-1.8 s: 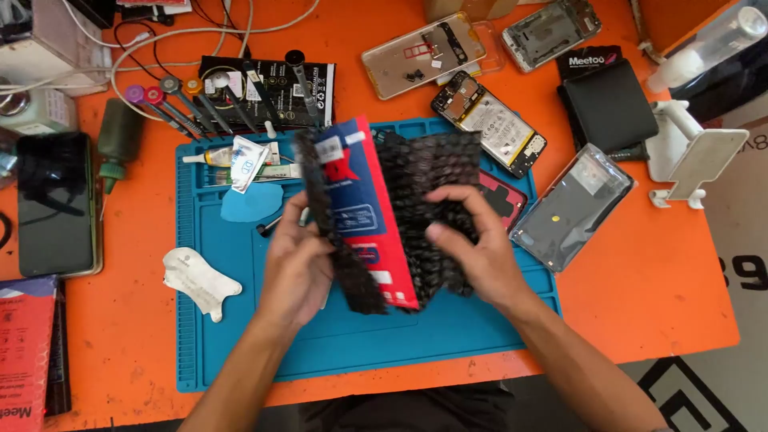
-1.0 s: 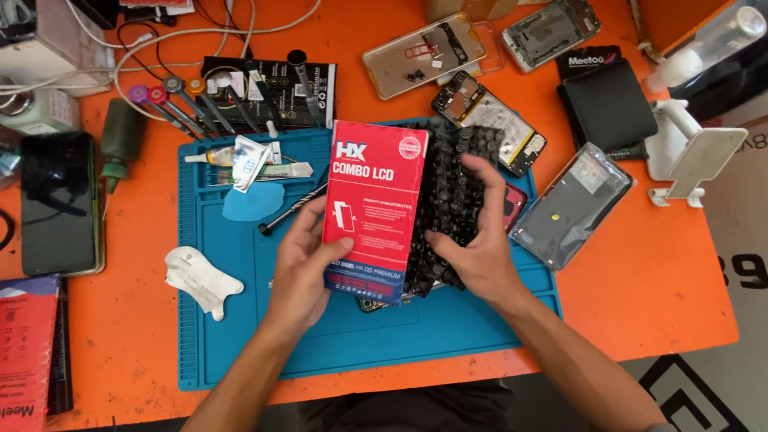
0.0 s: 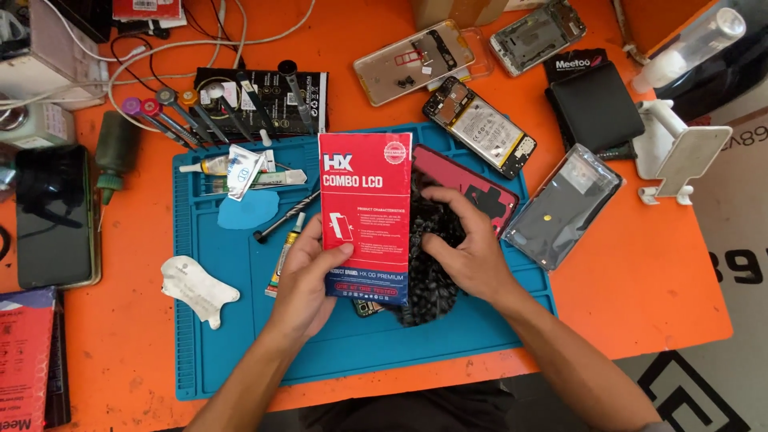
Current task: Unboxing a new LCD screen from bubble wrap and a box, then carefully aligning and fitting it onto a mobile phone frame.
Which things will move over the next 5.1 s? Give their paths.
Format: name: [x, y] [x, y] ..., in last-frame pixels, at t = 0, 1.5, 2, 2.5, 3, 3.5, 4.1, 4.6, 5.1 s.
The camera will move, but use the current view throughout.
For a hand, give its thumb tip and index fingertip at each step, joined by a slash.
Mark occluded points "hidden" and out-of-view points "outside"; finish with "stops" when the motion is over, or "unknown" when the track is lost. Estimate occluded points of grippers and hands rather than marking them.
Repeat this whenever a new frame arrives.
black bubble wrap: [432, 258] [422, 235] [382, 87] [333, 30] [334, 39] [344, 56] stops
red and blue LCD box: [365, 218] [343, 204] [336, 203] [338, 171] [343, 182] [358, 215] [378, 247] [436, 234] [408, 226]
left hand: [344, 245]/[344, 207] [330, 240]/[329, 206] [324, 229]/[324, 190] [334, 176]/[324, 164] [337, 189]/[328, 173] [347, 236]/[345, 200] [367, 254]/[366, 211] [402, 251]/[413, 250] [346, 229]/[363, 227]
right hand: [426, 239]/[420, 192] [419, 232]/[429, 222] [403, 105]/[398, 85] [338, 65]/[348, 38] [349, 68]/[343, 64] [378, 159]/[376, 156] [402, 207]/[419, 151] [459, 247]/[424, 212] [366, 265]/[371, 190]

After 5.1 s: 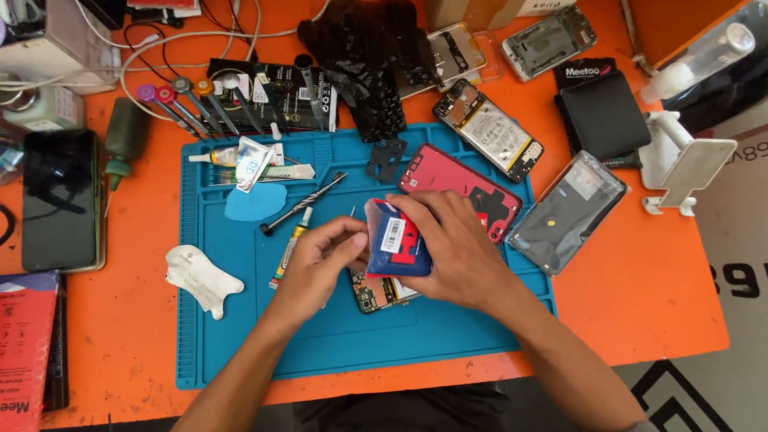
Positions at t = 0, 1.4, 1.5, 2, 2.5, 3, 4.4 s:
red and blue LCD box: [426, 238] [420, 242] [417, 242] [413, 245] [407, 252] [426, 234] [419, 230]
new LCD screen with orange flex cable: hidden hidden hidden hidden hidden [339, 221] [317, 169]
left hand: [363, 238]/[379, 236] [353, 255]/[355, 242] [349, 251]/[352, 245] [352, 251]/[373, 246] [370, 247]/[370, 248] [327, 226]/[306, 203] [285, 203]/[282, 180]
right hand: [380, 275]/[391, 199] [379, 251]/[371, 256] [381, 251]/[375, 257] [393, 283]/[374, 208] [378, 284]/[354, 234] [394, 264]/[381, 201] [387, 263]/[374, 226]

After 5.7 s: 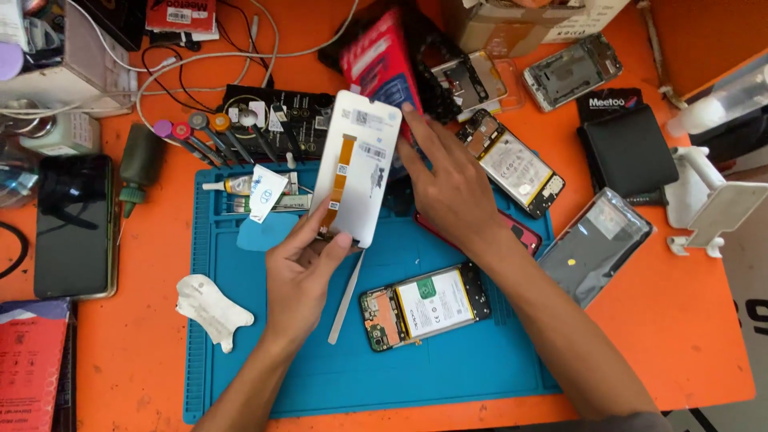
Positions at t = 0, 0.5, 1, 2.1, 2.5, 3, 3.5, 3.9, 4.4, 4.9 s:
red and blue LCD box: [382, 70] [369, 100] stops
new LCD screen with orange flex cable: [358, 168] [366, 180] [371, 187] [338, 226] [325, 228] [318, 224] [384, 247] [406, 244] [406, 272] [425, 299]
open phone frame with white battery: [425, 307] [425, 307] [425, 307] [425, 307] [414, 308] [365, 308] [398, 314] stops
left hand: [347, 237]/[330, 195] [355, 243]/[341, 201] [361, 247]/[349, 206] [323, 248]/[328, 210] [315, 240]/[317, 207] [309, 240]/[311, 206] [372, 281]/[375, 247] [368, 283]/[387, 253] [362, 299]/[386, 276] [375, 305]/[407, 293]
right hand: [415, 155]/[396, 140] [413, 168]/[415, 167] [414, 199]/[412, 188] [414, 338]/[405, 285] [406, 337]/[395, 277] [358, 326]/[360, 273] [408, 272]/[411, 233] [433, 265]/[432, 238] [502, 239]/[444, 215] [586, 304]/[492, 192]

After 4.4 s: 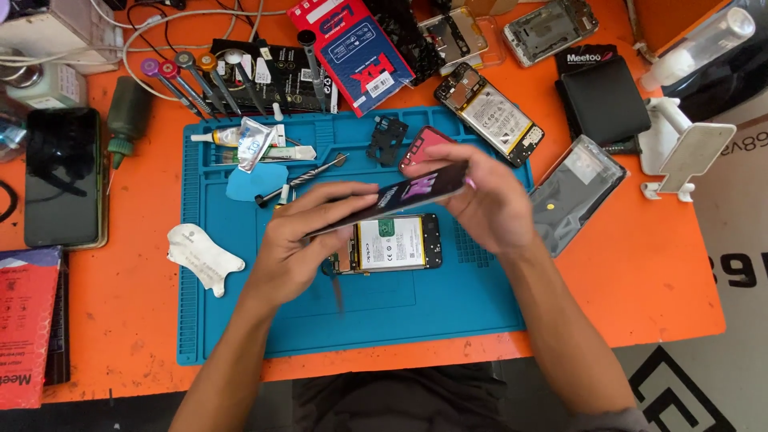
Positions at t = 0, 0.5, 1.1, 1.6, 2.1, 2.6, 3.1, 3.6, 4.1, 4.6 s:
new LCD screen with orange flex cable: [390, 200] [408, 225] [416, 245] [447, 223] [433, 227] [430, 217] [450, 219] [458, 230] stops
open phone frame with white battery: [384, 245] [384, 245] [383, 248] [383, 250] [336, 243] [343, 240] [347, 249] stops
left hand: [348, 223]/[370, 200] [360, 234]/[390, 219] [392, 263]/[410, 237] [375, 276]/[383, 217] [327, 271]/[332, 212] [341, 265]/[348, 203] [342, 240]/[356, 202] [365, 272]/[364, 200] [381, 243]/[378, 191] [400, 141]/[381, 100]
right hand: [480, 166]/[426, 151] [554, 206]/[470, 120] [415, 278]/[398, 219] [451, 258]/[423, 189] [434, 257]/[408, 196] [425, 247]/[404, 183] [447, 251]/[420, 184] [446, 259]/[420, 200] [453, 259]/[427, 198] [442, 259]/[423, 195]

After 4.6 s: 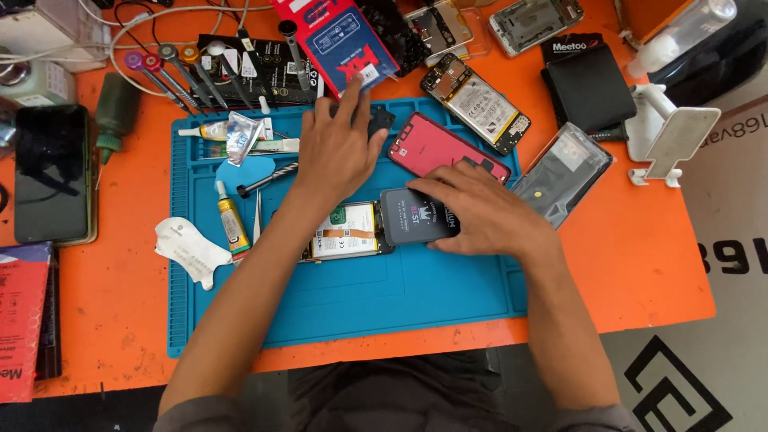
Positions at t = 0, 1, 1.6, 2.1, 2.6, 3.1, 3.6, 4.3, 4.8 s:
red and blue LCD box: [338, 42] [366, 122] [363, 228] [367, 229] [373, 219] [405, 205] [406, 206] [366, 223] [371, 218]
new LCD screen with orange flex cable: [448, 216] [427, 233] [402, 252] [397, 251] [405, 229] [422, 214] [421, 217] [414, 225] [416, 223]
red phone back cover: [449, 156] [449, 156] [449, 156] [450, 162] [443, 141] [464, 95] [470, 95] [458, 101] [458, 101]
left hand: [386, 132]/[366, 91] [323, 180]/[319, 138] [335, 187]/[341, 181] [410, 180]/[433, 121] [402, 170]/[409, 112] [427, 135]/[424, 72] [430, 138]/[430, 65] [335, 222]/[340, 192] [350, 265]/[348, 200]
right hand: [430, 248]/[410, 185] [418, 270]/[392, 206] [395, 285]/[365, 220] [390, 280]/[359, 221] [394, 262]/[374, 197] [408, 245]/[395, 176] [405, 247]/[391, 181] [405, 263]/[380, 199] [402, 265]/[383, 198]

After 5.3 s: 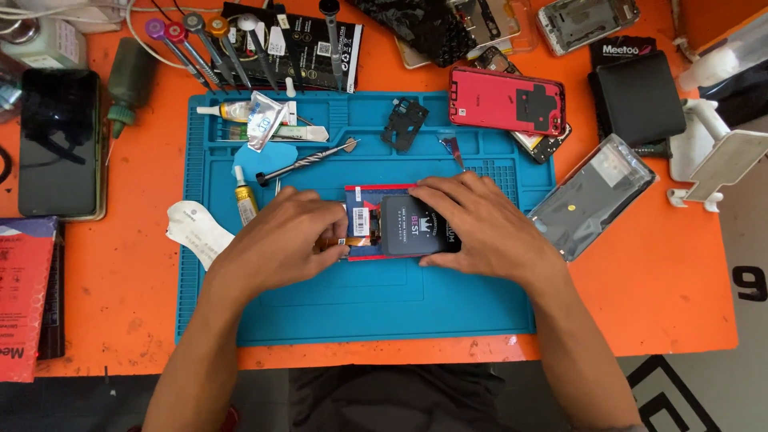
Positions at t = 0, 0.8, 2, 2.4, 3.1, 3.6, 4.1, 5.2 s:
red and blue LCD box: [410, 222] [413, 221] [444, 221] stops
new LCD screen with orange flex cable: [448, 224] [453, 224] [479, 223] [477, 226] stops
left hand: [339, 249]/[337, 246] [334, 233]/[357, 228] [321, 239]/[331, 225] [304, 231]/[305, 224] [319, 240]/[306, 230] [318, 234]/[305, 225] [319, 242]/[307, 222] [317, 233]/[309, 220]
right hand: [427, 265]/[415, 193] [429, 264]/[421, 197] [430, 265]/[426, 194] [429, 272]/[421, 201] [428, 272]/[421, 199] [405, 267]/[404, 199] [351, 256]/[343, 242] [340, 252]/[331, 251]

